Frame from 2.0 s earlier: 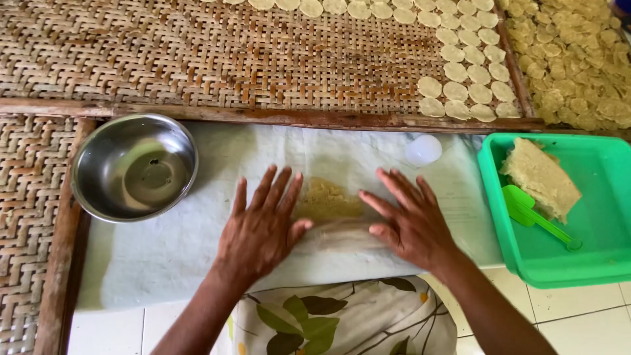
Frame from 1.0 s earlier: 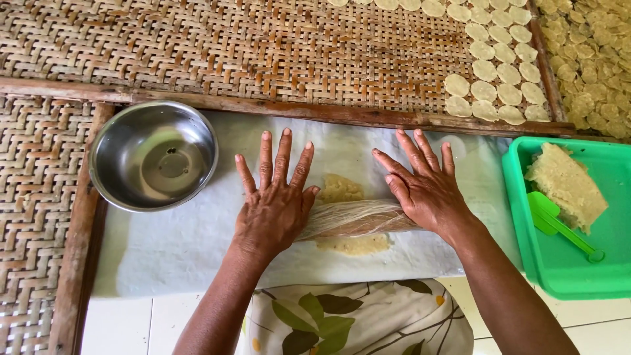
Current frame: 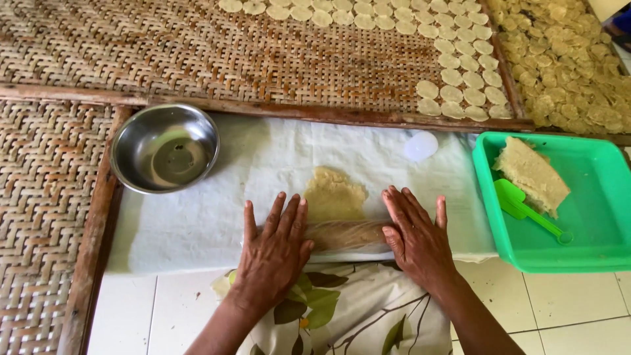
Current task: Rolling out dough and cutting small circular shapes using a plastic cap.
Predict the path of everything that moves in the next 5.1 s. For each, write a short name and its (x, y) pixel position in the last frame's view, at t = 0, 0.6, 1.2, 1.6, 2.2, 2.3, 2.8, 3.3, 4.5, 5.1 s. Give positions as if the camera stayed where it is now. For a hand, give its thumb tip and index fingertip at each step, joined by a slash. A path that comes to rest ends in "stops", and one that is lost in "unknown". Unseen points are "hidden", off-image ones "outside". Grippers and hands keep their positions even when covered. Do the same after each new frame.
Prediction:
plastic-wrapped wooden rolling pin: (343, 236) (327, 188) (342, 215) (333, 188) (325, 196) (329, 201) (333, 203) (332, 228) (329, 232) (326, 204)
left hand: (312, 244)/(300, 201) (282, 163)/(275, 140) (309, 235)/(300, 203) (306, 219)/(282, 194) (296, 226)/(273, 202) (299, 230)/(278, 200) (307, 173)/(295, 148) (299, 222)/(291, 192) (297, 235)/(292, 200) (295, 179)/(289, 146)
right hand: (385, 230)/(387, 194) (343, 132)/(339, 115) (357, 244)/(356, 237) (355, 231)/(355, 231) (377, 225)/(361, 213) (389, 213)/(380, 198) (361, 178)/(353, 162) (370, 211)/(356, 185) (368, 212)/(357, 181) (352, 166)/(346, 140)

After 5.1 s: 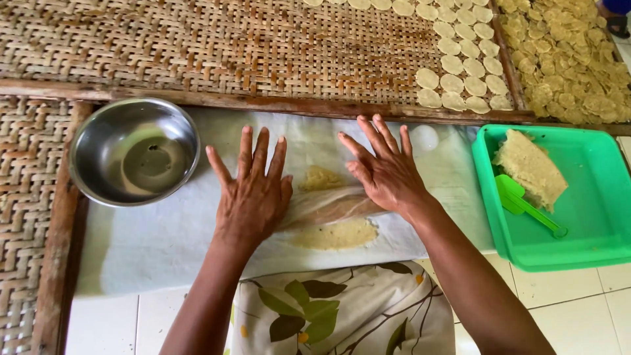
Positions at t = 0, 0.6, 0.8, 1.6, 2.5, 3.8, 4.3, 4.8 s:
plastic-wrapped wooden rolling pin: (321, 207) (331, 231) (331, 238) (333, 206) (326, 250) (325, 198) (334, 224) (337, 187)
left hand: (287, 180)/(279, 142) (298, 222)/(289, 187) (297, 244)/(291, 201) (303, 175)/(298, 142) (287, 268)/(291, 221) (314, 186)/(292, 158) (316, 231)/(299, 194) (296, 203)/(309, 163)
right hand: (350, 164)/(343, 135) (362, 208)/(357, 172) (362, 229)/(362, 187) (365, 172)/(358, 147) (358, 267)/(350, 226) (354, 168)/(343, 150) (367, 210)/(364, 177) (372, 214)/(367, 171)

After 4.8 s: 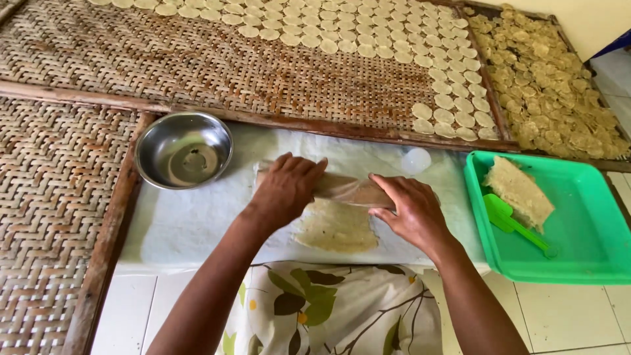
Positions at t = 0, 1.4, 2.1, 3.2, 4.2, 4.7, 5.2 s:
plastic-wrapped wooden rolling pin: (345, 189) (332, 196) (331, 224) (333, 221) (296, 188) (326, 234) (339, 211)
left hand: (309, 202)/(322, 168) (315, 167)/(311, 139) (311, 231)/(301, 196) (302, 238)/(306, 198) (274, 219)/(260, 174) (300, 253)/(305, 209) (324, 182)/(314, 155)
right hand: (375, 214)/(370, 176) (350, 178)/(342, 158) (352, 228)/(348, 194) (347, 265)/(350, 207) (353, 225)/(345, 187) (367, 236)/(364, 207) (370, 184)/(360, 167)

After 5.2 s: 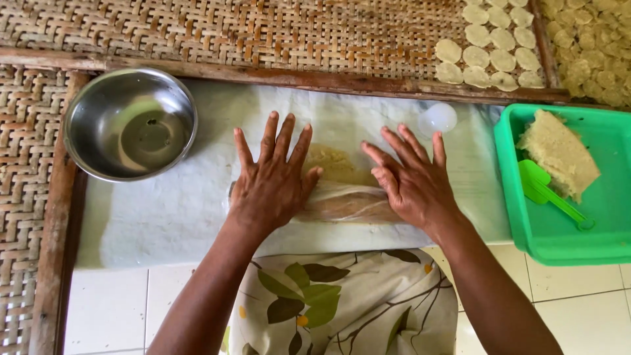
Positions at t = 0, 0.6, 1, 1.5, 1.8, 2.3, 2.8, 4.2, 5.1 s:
plastic-wrapped wooden rolling pin: (337, 204) (337, 225) (341, 225) (335, 226) (334, 241) (333, 222) (338, 246) (330, 243) (337, 165)
left hand: (318, 170)/(305, 130) (314, 212)/(300, 177) (314, 207)/(303, 170) (307, 214)/(295, 176) (310, 238)/(300, 194) (310, 202)/(301, 165) (312, 251)/(309, 203) (299, 265)/(292, 212) (308, 133)/(303, 92)
right hand: (377, 169)/(365, 144) (376, 199)/(362, 169) (379, 194)/(367, 165) (372, 197)/(361, 166) (375, 226)/(368, 188) (369, 202)/(361, 164) (369, 244)/(370, 203) (365, 267)/(361, 225) (374, 133)/(367, 103)

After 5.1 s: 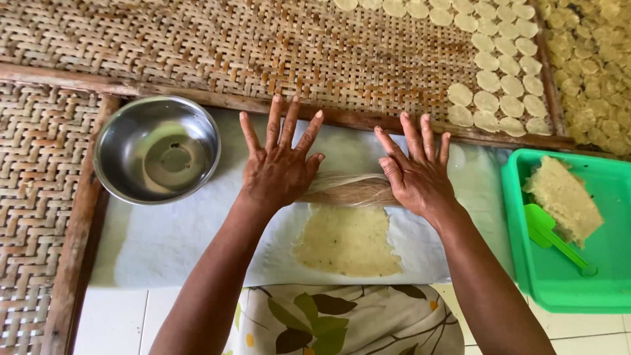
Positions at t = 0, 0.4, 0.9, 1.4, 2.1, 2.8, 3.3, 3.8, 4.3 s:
plastic-wrapped wooden rolling pin: (347, 189) (344, 199) (348, 217) (347, 238) (347, 237) (338, 184) (346, 194) (344, 197) (355, 203)
left hand: (320, 157)/(317, 117) (315, 176)/(308, 141) (311, 208)/(300, 173) (309, 251)/(297, 207) (311, 245)/(300, 199) (300, 212)/(301, 164) (327, 227)/(307, 180) (319, 186)/(301, 144) (335, 214)/(311, 178)
right hand: (385, 160)/(378, 131) (386, 177)/(374, 151) (387, 198)/(383, 171) (383, 246)/(390, 205) (382, 248)/(391, 204) (372, 198)/(362, 161) (366, 209)/(366, 158) (341, 165)/(337, 129) (360, 180)/(355, 151)

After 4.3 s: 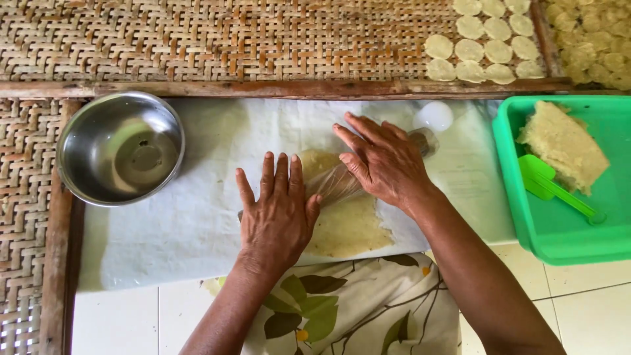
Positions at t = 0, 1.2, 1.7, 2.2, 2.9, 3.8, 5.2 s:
plastic-wrapped wooden rolling pin: (339, 181) (354, 224) (338, 251) (331, 194) (341, 224) (334, 185) (312, 172)
left hand: (318, 195)/(293, 160) (308, 248)/(323, 205) (286, 266)/(297, 226) (295, 160)/(288, 117) (309, 228)/(293, 183) (299, 161)/(284, 121) (268, 212)/(245, 160)
right hand: (342, 156)/(335, 127) (384, 249)/(376, 201) (371, 271)/(366, 229) (364, 167)/(354, 137) (364, 223)/(367, 176) (354, 167)/(348, 134) (345, 228)/(350, 203)

